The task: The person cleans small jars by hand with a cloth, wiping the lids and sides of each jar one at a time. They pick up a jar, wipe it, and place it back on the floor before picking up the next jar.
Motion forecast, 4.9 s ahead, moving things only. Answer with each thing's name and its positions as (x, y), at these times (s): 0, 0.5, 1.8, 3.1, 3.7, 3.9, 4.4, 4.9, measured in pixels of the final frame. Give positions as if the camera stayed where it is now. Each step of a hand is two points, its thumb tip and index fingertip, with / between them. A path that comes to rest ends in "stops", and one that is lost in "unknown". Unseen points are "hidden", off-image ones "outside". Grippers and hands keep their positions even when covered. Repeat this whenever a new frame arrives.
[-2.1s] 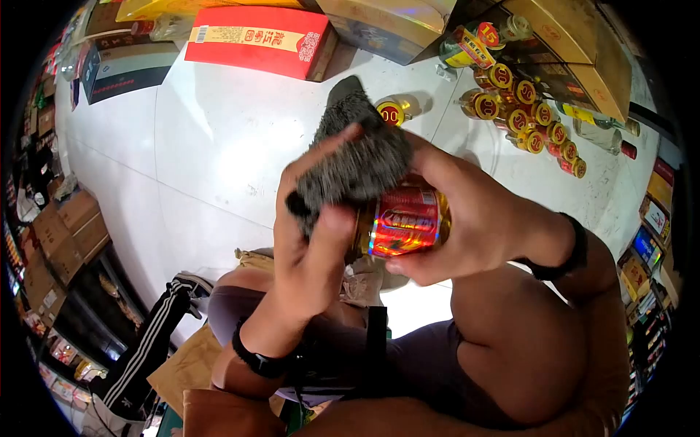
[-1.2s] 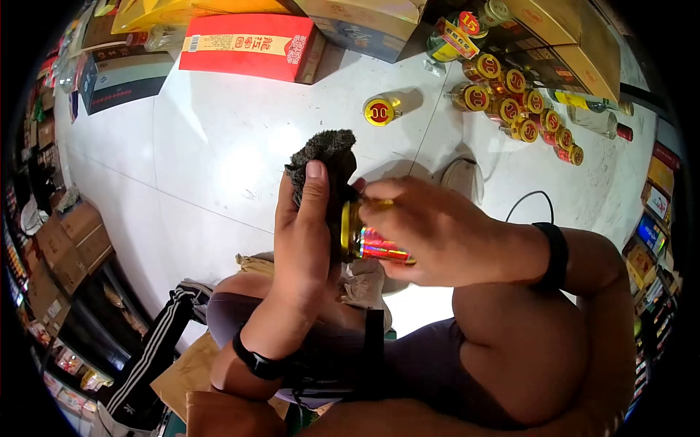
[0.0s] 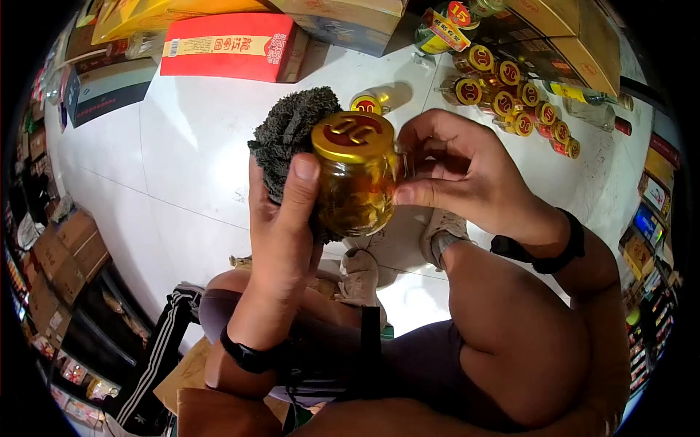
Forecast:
dark gray cleaning cloth: (291, 142) (360, 157) (276, 189) (375, 145) (358, 97) (351, 110) (362, 107) (372, 134)
small glass jar with gold lid: (355, 175) (424, 170) (377, 70) stops
small glass jar with gold lid: (464, 91) (464, 91) (464, 91) (429, 143) (408, 147) (406, 139) (416, 135) (416, 167)
left hand: (306, 147)/(309, 119) (379, 145)/(364, 130) (272, 175)/(272, 159) (355, 98)/(401, 104) (333, 111)/(372, 100) (399, 134)/(367, 96) (362, 113)/(390, 98) (303, 146)/(385, 100)
right hand: (398, 196)/(395, 147) (448, 174)/(441, 177) (399, 88)/(399, 76) (432, 195)/(436, 83) (408, 207)/(429, 72) (404, 199)/(427, 74) (423, 181)/(422, 56) (407, 224)/(424, 85)

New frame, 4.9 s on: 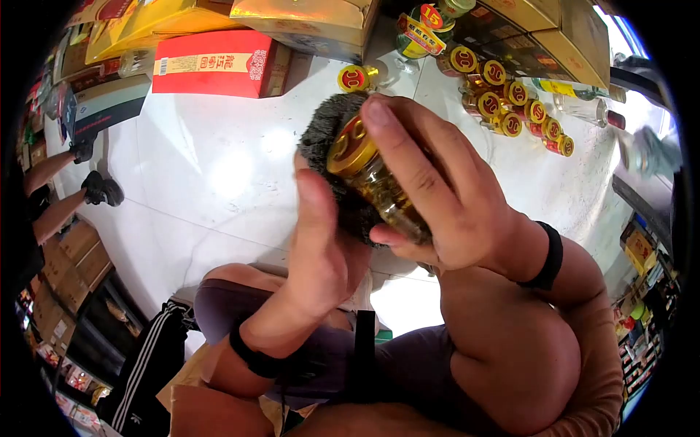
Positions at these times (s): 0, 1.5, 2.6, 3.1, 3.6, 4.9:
dark gray cleaning cloth: (330, 153) (302, 159) (314, 170) (295, 189) (267, 170) (328, 208)
small glass jar with gold lid: (381, 180) (397, 209) (349, 233) (345, 217) (327, 202) (371, 182)
left hand: (262, 171)/(346, 116) (334, 226)/(299, 144) (294, 177)/(313, 162) (299, 188)/(299, 162) (253, 186)/(294, 153) (348, 194)/(344, 143)
right hand: (367, 238)/(367, 103) (373, 205)/(365, 169) (365, 268)/(335, 220) (348, 237)/(363, 220) (314, 232)/(297, 153) (405, 179)/(381, 127)

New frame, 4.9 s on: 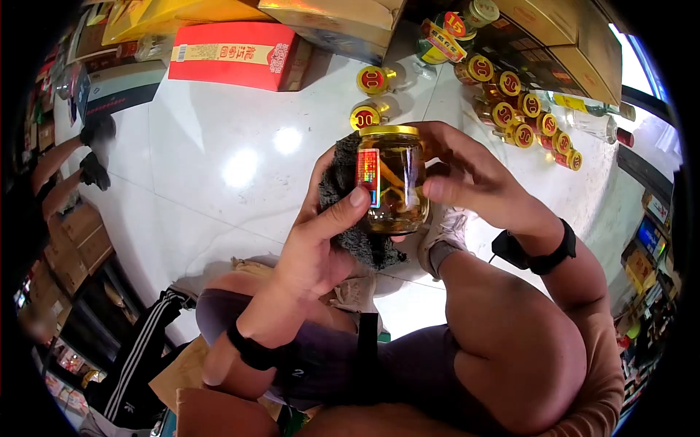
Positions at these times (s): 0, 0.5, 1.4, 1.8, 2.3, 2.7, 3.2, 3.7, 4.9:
dark gray cleaning cloth: (348, 202) (349, 202) (332, 215) (324, 221) (321, 222) (322, 218) (386, 199) (353, 167) (354, 229)
small glass jar with gold lid: (390, 180) (430, 164) (420, 94) stops
small glass jar with gold lid: (498, 114) (498, 114) (498, 114) (498, 114) (487, 127) (482, 125) (458, 191) (429, 189) (392, 160)
left hand: (372, 189)/(366, 140) (364, 187)/(346, 157) unknown
right hand: (426, 179)/(403, 127) (423, 192)/(428, 128) (416, 107)/(426, 72) (503, 126)/(496, 98) (486, 144)/(494, 112) (488, 138)/(479, 109) (451, 228)/(450, 149) (418, 247)/(402, 139) (363, 228)/(354, 120)

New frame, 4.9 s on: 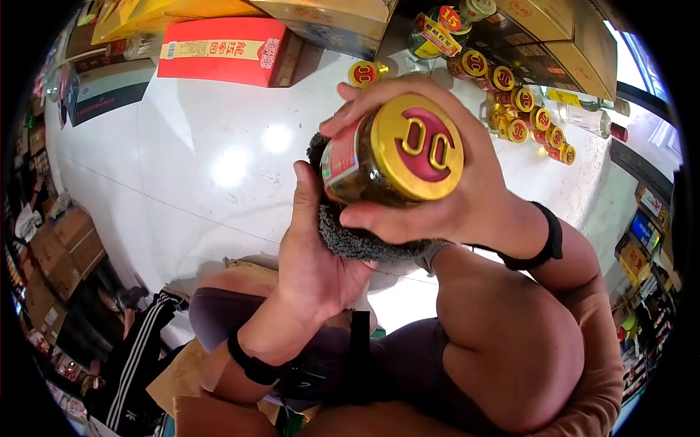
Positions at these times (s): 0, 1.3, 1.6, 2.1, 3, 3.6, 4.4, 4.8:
dark gray cleaning cloth: (350, 227) (388, 133) (412, 108) (423, 163) (438, 153) (425, 121) (417, 182) (416, 132)
small glass jar with gold lid: (392, 155) (443, 207) (474, 208) (498, 215) (526, 208) (502, 167) (485, 209) (512, 220)
left hand: (283, 161)/(363, 141) (284, 141)/(399, 116) (328, 130)/(424, 114) (365, 158)/(433, 132) (455, 168)/(444, 91) (381, 99)/(427, 94) (470, 217)/(449, 136) (447, 198)/(443, 145)
right hand: (361, 226)/(351, 114) (422, 272)/(433, 150) (435, 261)/(498, 145) (452, 270)/(492, 132) (482, 242)/(477, 133) (449, 204)/(486, 102) (445, 233)/(455, 159) (471, 272)/(496, 160)

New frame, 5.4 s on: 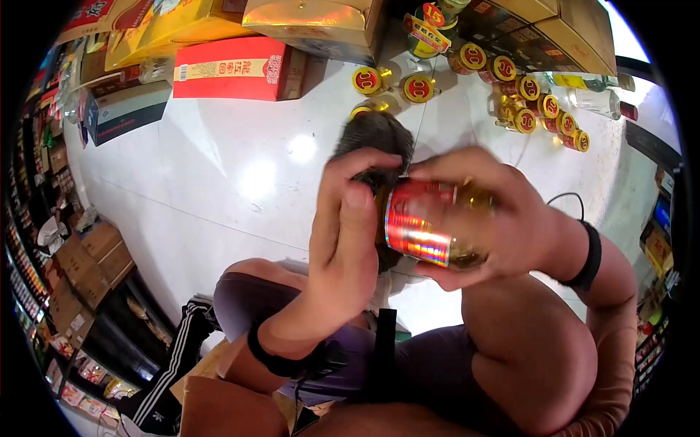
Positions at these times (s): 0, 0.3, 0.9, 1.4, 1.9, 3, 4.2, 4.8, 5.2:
dark gray cleaning cloth: (375, 147) (383, 197) (367, 160) (381, 139) (407, 155) (329, 193) (396, 193) (402, 185) (403, 187)
small glass jar with gold lid: (435, 222) (461, 208) (465, 192) (471, 186) (443, 205) (410, 128) (419, 122) stops
left hand: (356, 183)/(391, 160) (425, 273)/(424, 206) (322, 230)/(371, 125) (405, 176)/(398, 95) (455, 239)/(432, 165) (357, 209)/(341, 171) (410, 205)/(402, 167) (418, 194)/(405, 159) (419, 195)/(408, 161)
right hand: (430, 253)/(413, 218) (447, 213)/(431, 164) (470, 136)/(419, 133) (501, 123)/(428, 143) (488, 178)/(480, 160) (428, 134)/(426, 136) (508, 135)/(533, 108) (518, 131)/(536, 112) (516, 133)/(512, 132)

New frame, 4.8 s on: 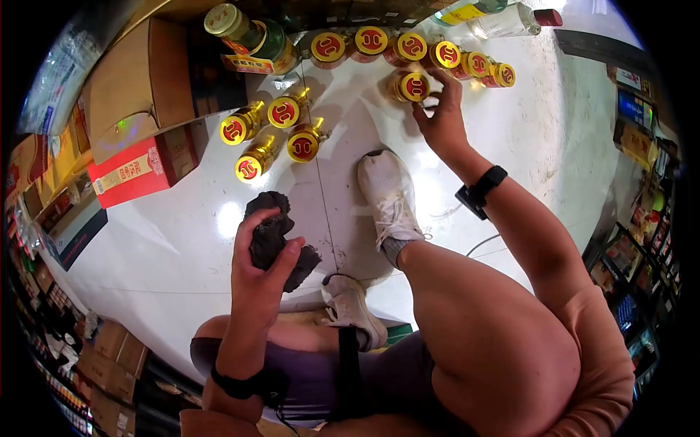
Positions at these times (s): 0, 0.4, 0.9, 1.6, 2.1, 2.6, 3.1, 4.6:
dark gray cleaning cloth: (279, 238) (281, 238) (273, 240) (211, 259) (227, 253) (248, 255) (206, 265) (192, 250)
small glass jar with gold lid: (409, 86) (411, 88) (396, 125) (270, 264) (268, 281) (268, 279) (251, 284) (231, 239)
left hand: (297, 241)/(275, 209) (299, 241)/(279, 209) (288, 240)/(266, 206) (202, 263)/(205, 223) (215, 265)/(236, 222) (224, 256)/(240, 213) (169, 263)/(193, 210) (274, 277)/(190, 229)
right hand: (415, 100)/(427, 70) (418, 101)/(415, 101) (418, 128)/(416, 129) (242, 233)/(270, 226) (263, 295)/(277, 267) (286, 301)/(282, 277) (241, 287)/(263, 263) (222, 277)/(202, 191)

